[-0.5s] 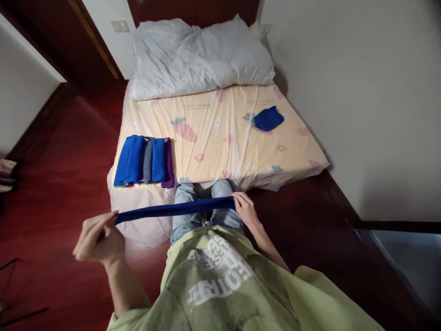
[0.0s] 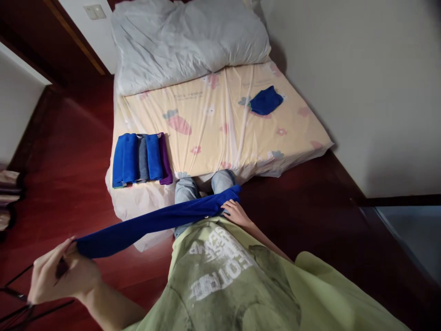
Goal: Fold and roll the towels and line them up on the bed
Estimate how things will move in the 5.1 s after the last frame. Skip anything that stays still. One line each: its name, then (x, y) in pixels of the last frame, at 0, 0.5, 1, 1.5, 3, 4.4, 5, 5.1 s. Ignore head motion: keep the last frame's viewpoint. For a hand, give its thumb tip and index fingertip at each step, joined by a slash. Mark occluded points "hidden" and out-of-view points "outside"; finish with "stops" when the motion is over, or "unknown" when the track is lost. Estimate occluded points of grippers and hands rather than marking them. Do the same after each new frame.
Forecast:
long blue towel: (165, 219) (164, 218) (171, 215) (181, 212) (233, 166) (221, 141) (221, 148) (220, 149)
left hand: (90, 247)/(84, 225) (82, 253)/(76, 240) (85, 239)/(96, 229) (90, 229)/(99, 222) (128, 160)/(135, 160) (171, 166)/(176, 166) (182, 172)/(181, 175) (182, 166)/(182, 169)
right hand: (223, 213)/(220, 208) (218, 209)/(215, 208) (246, 202)/(249, 201) (262, 191)/(260, 192) (337, 136)/(332, 136) (276, 147)/(273, 147) (277, 152)/(274, 154) (276, 147)/(272, 149)

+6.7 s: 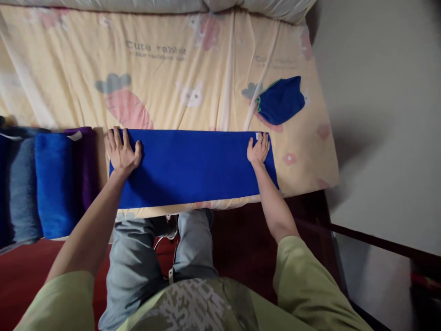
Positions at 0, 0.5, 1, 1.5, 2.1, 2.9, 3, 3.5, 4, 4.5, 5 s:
left hand: (142, 143)/(127, 129) (142, 161)/(126, 143) (143, 192)/(131, 176) (142, 196)/(128, 181) (160, 261)/(166, 244) (156, 289)/(163, 275) (152, 291)/(160, 274) (154, 288)/(161, 273) (189, 186)/(194, 183) (202, 137)/(203, 131) (200, 128)/(200, 125)
right hand: (252, 140)/(258, 134) (252, 144)/(263, 134) (255, 171)/(263, 161) (262, 177)/(272, 168) (203, 249)/(197, 237) (201, 216)/(203, 208) (201, 214)/(203, 206) (204, 197)/(202, 199) (203, 199)/(201, 198) (203, 198)/(200, 197) (204, 202)/(200, 200)

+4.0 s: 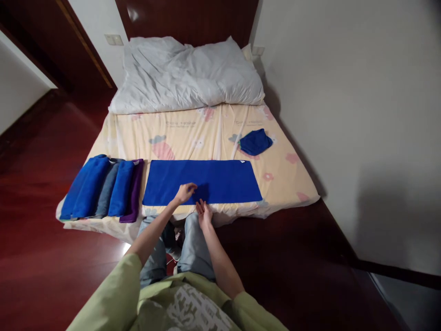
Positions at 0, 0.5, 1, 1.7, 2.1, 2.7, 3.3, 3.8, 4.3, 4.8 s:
long blue towel: (202, 181) (202, 182) (202, 182) (202, 181) (201, 181) (172, 176) (148, 210) (164, 197) (158, 138) (180, 185)
left hand: (194, 187)/(198, 187) (205, 163)/(206, 160) (204, 158)/(204, 157) (204, 158)/(205, 157) (198, 149)/(199, 149) (122, 132)/(125, 129) (72, 179)/(83, 166) (115, 162)/(119, 155) (108, 138)/(109, 133) (154, 209)/(154, 207)
right hand: (204, 200)/(203, 201) (204, 200)/(202, 201) (205, 203)/(202, 203) (204, 203)/(202, 204) (210, 204)/(208, 207) (228, 157)/(232, 172) (223, 180)/(232, 188) (212, 159)/(216, 162) (209, 134)/(210, 141) unknown

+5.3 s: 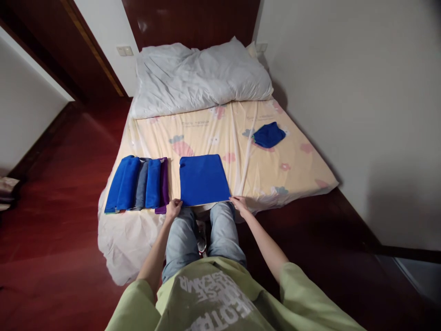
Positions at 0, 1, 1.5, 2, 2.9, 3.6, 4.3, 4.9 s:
left hand: (181, 201)/(181, 201) (182, 159)/(182, 159) (183, 157)/(182, 157) (184, 156)/(182, 155) (196, 160)/(192, 154) (199, 181)/(197, 173) (187, 200)/(191, 192) (182, 199)/(189, 195)

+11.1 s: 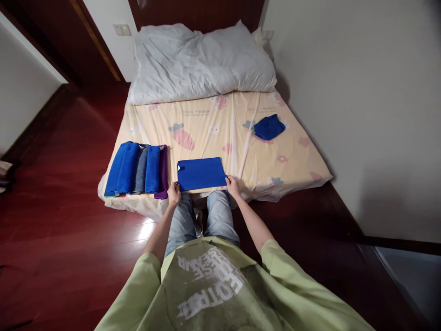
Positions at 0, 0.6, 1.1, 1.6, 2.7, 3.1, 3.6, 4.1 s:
left hand: (178, 184)/(179, 182) (179, 184)/(180, 184) (179, 185)/(180, 184) (180, 186)/(180, 182) (178, 195)/(184, 186) (178, 185)/(179, 185) stops
right hand: (226, 178)/(225, 179) (226, 178)/(225, 179) (225, 179)/(225, 179) (226, 181)/(222, 179) (228, 188)/(221, 182) (227, 178)/(225, 180) stops

